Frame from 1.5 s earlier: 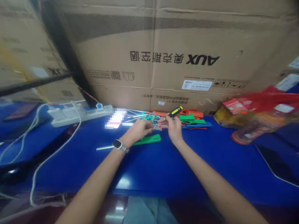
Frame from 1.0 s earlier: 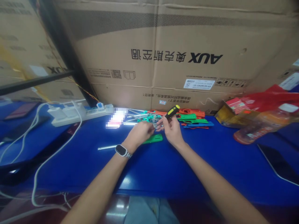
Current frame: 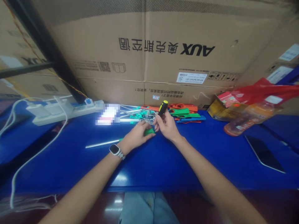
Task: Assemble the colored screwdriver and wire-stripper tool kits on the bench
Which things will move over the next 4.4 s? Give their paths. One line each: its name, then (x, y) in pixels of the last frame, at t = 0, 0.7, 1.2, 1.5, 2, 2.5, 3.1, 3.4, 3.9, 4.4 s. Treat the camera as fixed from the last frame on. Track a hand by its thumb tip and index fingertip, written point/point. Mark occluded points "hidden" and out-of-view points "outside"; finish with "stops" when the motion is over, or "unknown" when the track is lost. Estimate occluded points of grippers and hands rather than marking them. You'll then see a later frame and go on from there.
black and yellow screwdriver: (162, 111) (155, 113) (154, 112) (156, 113) (157, 113) (157, 112) (157, 115) (155, 117) (156, 114) (155, 110)
left hand: (154, 134)/(152, 130) (154, 124)/(153, 124) (154, 125)/(156, 127) (156, 124)/(154, 124) (157, 125)/(156, 124) (156, 124)/(157, 126) (150, 144)/(148, 135) (148, 138)/(142, 134) (150, 136)/(144, 133) (152, 135)/(146, 131)
right hand: (155, 116)/(156, 114) (149, 117)/(157, 118) (153, 117)/(152, 117) (150, 117)/(159, 119) (150, 119)/(154, 119) (155, 117)/(153, 114) (150, 119)/(162, 122) (146, 120)/(153, 115) (147, 118)/(155, 116) (148, 115)/(152, 116)

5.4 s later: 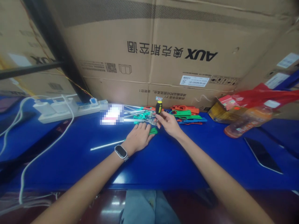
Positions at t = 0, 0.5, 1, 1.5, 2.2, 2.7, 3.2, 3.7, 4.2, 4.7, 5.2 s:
black and yellow screwdriver: (158, 111) (162, 114) (167, 108) (168, 127) (175, 130) (181, 132) stops
green utility lighter with long metal nozzle: (144, 133) (144, 134) (144, 134) (142, 134) (147, 130) (150, 128) (153, 123) (158, 116) (175, 111) (151, 105) (148, 106)
left hand: (155, 134)/(150, 131) (156, 134)/(150, 131) (156, 134)/(150, 131) (147, 141)/(146, 131) (150, 135)/(150, 132) (150, 130)/(151, 128) (151, 125)/(155, 119) (157, 111)/(157, 115) (173, 105)/(172, 107) (145, 107)/(144, 107) (141, 108)/(143, 106)
right hand: (156, 115)/(156, 118) (153, 116)/(158, 115) (160, 110)/(168, 116) (165, 129)/(171, 130) (151, 134)/(150, 133) (150, 132)/(148, 124) (152, 127)/(149, 124) (157, 121)/(151, 123) (176, 119)/(174, 113) (160, 109)/(155, 106) (156, 107)/(152, 102)

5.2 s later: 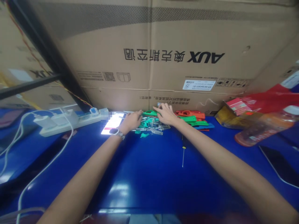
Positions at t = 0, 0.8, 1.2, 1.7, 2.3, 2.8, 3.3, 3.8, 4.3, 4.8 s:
green utility lighter with long metal nozzle: (149, 113) (155, 116) stops
green plastic casing half: (188, 119) (188, 119) (188, 119) (184, 117) (174, 142) (166, 148) (165, 128) (150, 119) (157, 121) (157, 121)
green plastic casing half: (197, 123) (197, 123) (197, 123) (196, 124) (185, 121) (153, 135) (149, 149) (148, 146) stops
left hand: (142, 116)/(144, 113) (149, 129)/(150, 130) (176, 122)/(177, 116) (173, 119)/(173, 116) (162, 144)/(159, 136) (149, 140)/(150, 132) (145, 154)/(147, 148) (134, 125)/(138, 123) (141, 122)/(145, 121) (141, 116)/(143, 114)
right hand: (158, 114)/(153, 108) (172, 122)/(167, 120) (192, 124)/(190, 120) (197, 126)/(192, 121) (191, 122)/(187, 122) (166, 142)/(161, 129) (167, 128)/(161, 124) (155, 122)/(149, 116) (155, 131)/(156, 129) (156, 128)/(158, 127)

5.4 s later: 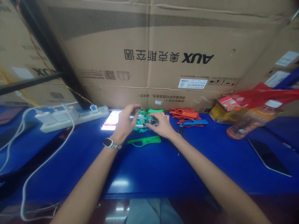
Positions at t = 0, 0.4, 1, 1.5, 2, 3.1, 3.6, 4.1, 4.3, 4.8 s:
metal nozzle tube with clear fuel tank: (141, 114) (140, 114) (141, 132) (140, 140) (141, 140) stops
small black igniter with wire: hidden hidden hidden hidden hidden hidden (153, 122) (150, 125) (151, 129) (150, 127)
left hand: (140, 111)/(141, 108) (138, 111)/(138, 106) (137, 135)/(136, 136) (144, 148)/(144, 140) (146, 146)/(146, 140) (149, 143)/(150, 138) (147, 131)/(147, 127) (152, 137)/(147, 131) (152, 135)/(148, 134) (147, 127)/(147, 131)
right hand: (146, 124)/(148, 117) (143, 127)/(141, 121) (153, 137)/(151, 135) (152, 143)/(149, 141) (153, 142)/(150, 140) (152, 145)/(150, 138) (152, 126)/(154, 125) (150, 122)/(152, 124) (152, 125)/(154, 127) (149, 124)/(154, 129)

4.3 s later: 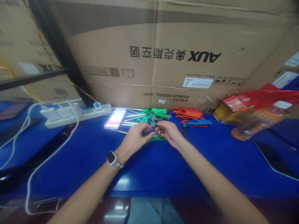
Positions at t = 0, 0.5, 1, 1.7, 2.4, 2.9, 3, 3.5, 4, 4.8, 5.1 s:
small black igniter with wire: (155, 128) (154, 125) (159, 121) (156, 124) (155, 124) (154, 124) (154, 124) (154, 125) (157, 123) stops
small teal plastic trigger: hidden hidden (145, 128) (150, 126) (151, 125) (150, 126) (150, 126) (151, 126) (149, 122) (152, 121) (152, 121)
left hand: (155, 133)/(152, 132) (151, 125)/(151, 129) (147, 129)/(146, 128) (152, 122)/(146, 122) (152, 122)/(148, 125) (152, 121)/(147, 125) (152, 122)/(147, 125) (152, 124)/(153, 121) (149, 121)/(149, 117) (149, 120)/(148, 117) (147, 119)/(147, 117)
right hand: (156, 123)/(158, 125) (154, 122)/(158, 127) (158, 118)/(162, 126) (155, 121)/(159, 129) (155, 122)/(157, 128) (153, 123)/(155, 129) (153, 123)/(155, 130) (153, 123)/(155, 129) (158, 118)/(161, 130) stops

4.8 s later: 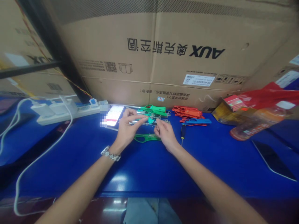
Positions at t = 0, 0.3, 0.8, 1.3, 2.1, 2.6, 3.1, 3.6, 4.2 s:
small black igniter with wire: (155, 122) (155, 122) (156, 122) (156, 123) (152, 131) (149, 134) (150, 135) (150, 135) hidden
small teal plastic trigger: (150, 120) (150, 119) (150, 120) (151, 123) (147, 133) (145, 135) stops
left hand: (147, 118)/(146, 116) (145, 117)/(146, 116) (146, 118)/(147, 117) (148, 123)/(148, 120) (144, 132)/(145, 133) (143, 134)/(145, 135) (143, 134)/(145, 135) (143, 135)/(145, 136) (144, 138)/(147, 131)
right hand: (156, 117)/(158, 131) (157, 117)/(160, 129) (157, 116)/(161, 130) (157, 117)/(159, 129) (151, 128)/(157, 138) (148, 131)/(155, 142) (157, 139)/(151, 136) (155, 142)/(149, 139) (155, 143)/(150, 139)

